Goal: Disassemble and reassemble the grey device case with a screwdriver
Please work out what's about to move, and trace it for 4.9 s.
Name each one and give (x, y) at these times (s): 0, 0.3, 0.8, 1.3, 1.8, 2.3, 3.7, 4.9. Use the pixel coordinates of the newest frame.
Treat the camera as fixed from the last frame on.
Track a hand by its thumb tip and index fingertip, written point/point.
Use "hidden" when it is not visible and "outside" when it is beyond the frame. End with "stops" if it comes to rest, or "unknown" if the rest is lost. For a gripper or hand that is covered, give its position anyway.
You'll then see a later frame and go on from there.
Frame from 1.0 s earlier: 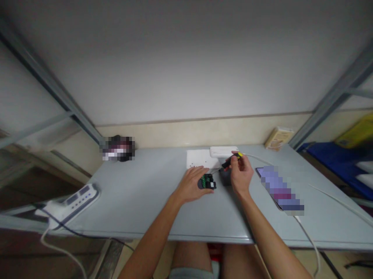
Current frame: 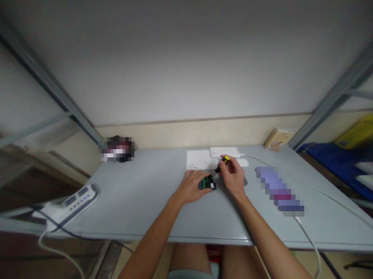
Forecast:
right hand: (220, 161)/(220, 157) (220, 161)/(221, 157) (220, 161)/(221, 157) (219, 161)/(220, 158) (217, 161)/(212, 159) (213, 159)/(213, 156) (222, 155)/(222, 160) (223, 156)/(213, 160)

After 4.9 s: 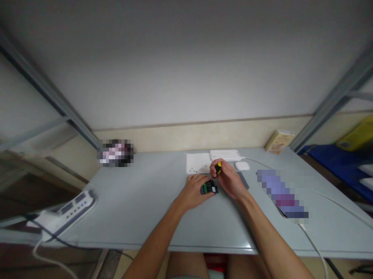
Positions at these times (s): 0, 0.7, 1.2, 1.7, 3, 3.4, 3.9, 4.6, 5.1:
left hand: (214, 195)/(213, 181) (214, 195)/(213, 181) (214, 195)/(212, 182) (214, 195)/(212, 182) (214, 195)/(210, 186) stops
right hand: (223, 161)/(213, 165) (215, 164)/(211, 172) (221, 156)/(216, 162) (217, 155)/(213, 157) (224, 159)/(223, 162) (230, 154)/(222, 158) (229, 155)/(221, 158) (226, 157)/(222, 158) (230, 155)/(223, 157)

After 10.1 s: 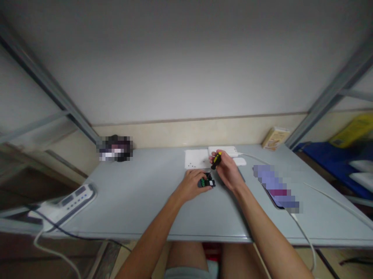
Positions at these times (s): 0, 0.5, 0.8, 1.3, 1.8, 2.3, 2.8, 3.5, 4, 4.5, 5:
black and yellow screwdriver: (216, 163) (217, 163) (220, 161) (219, 161) (218, 161) (217, 163) (216, 163) (221, 160) (220, 160) (216, 162) (222, 159)
right hand: (222, 153)/(219, 152) (222, 154)/(220, 153) (227, 149)/(220, 150) (226, 149)/(219, 150) (225, 150)/(218, 150) (225, 151)/(220, 152) (223, 153)/(221, 153) (229, 149)/(222, 151) (226, 149)/(220, 150) (223, 150)/(218, 150) (229, 150)/(230, 153)

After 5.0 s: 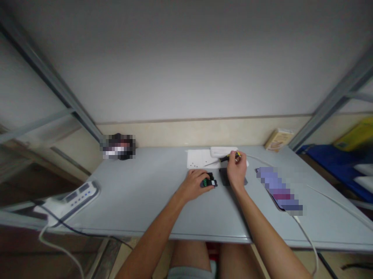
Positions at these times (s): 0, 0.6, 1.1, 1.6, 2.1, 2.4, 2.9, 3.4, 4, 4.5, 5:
black and yellow screwdriver: (225, 159) (227, 160) (225, 165) (224, 166) (217, 162) (218, 161) (221, 162) (222, 163) (217, 161) (221, 161) (222, 160)
right hand: (232, 151)/(232, 153) (235, 152)/(234, 153) (227, 157)/(227, 158) (225, 157)/(225, 158) (215, 155)/(215, 155) (213, 153)/(213, 156) (222, 151)/(221, 155) (221, 149)/(221, 154) (222, 148)/(216, 155) (227, 146)/(220, 153) (229, 146)/(222, 148)

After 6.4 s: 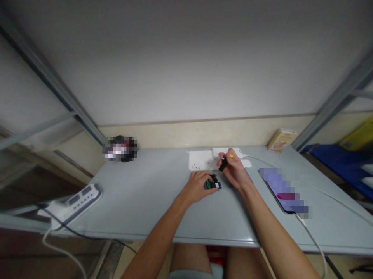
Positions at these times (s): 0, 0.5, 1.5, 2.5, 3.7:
black and yellow screwdriver: (223, 165) (223, 164) (222, 164) (222, 164) (230, 162)
right hand: (226, 155)/(228, 157) (226, 154)/(227, 155) (227, 153)/(226, 155) (226, 155)/(225, 154) (235, 153)/(234, 154)

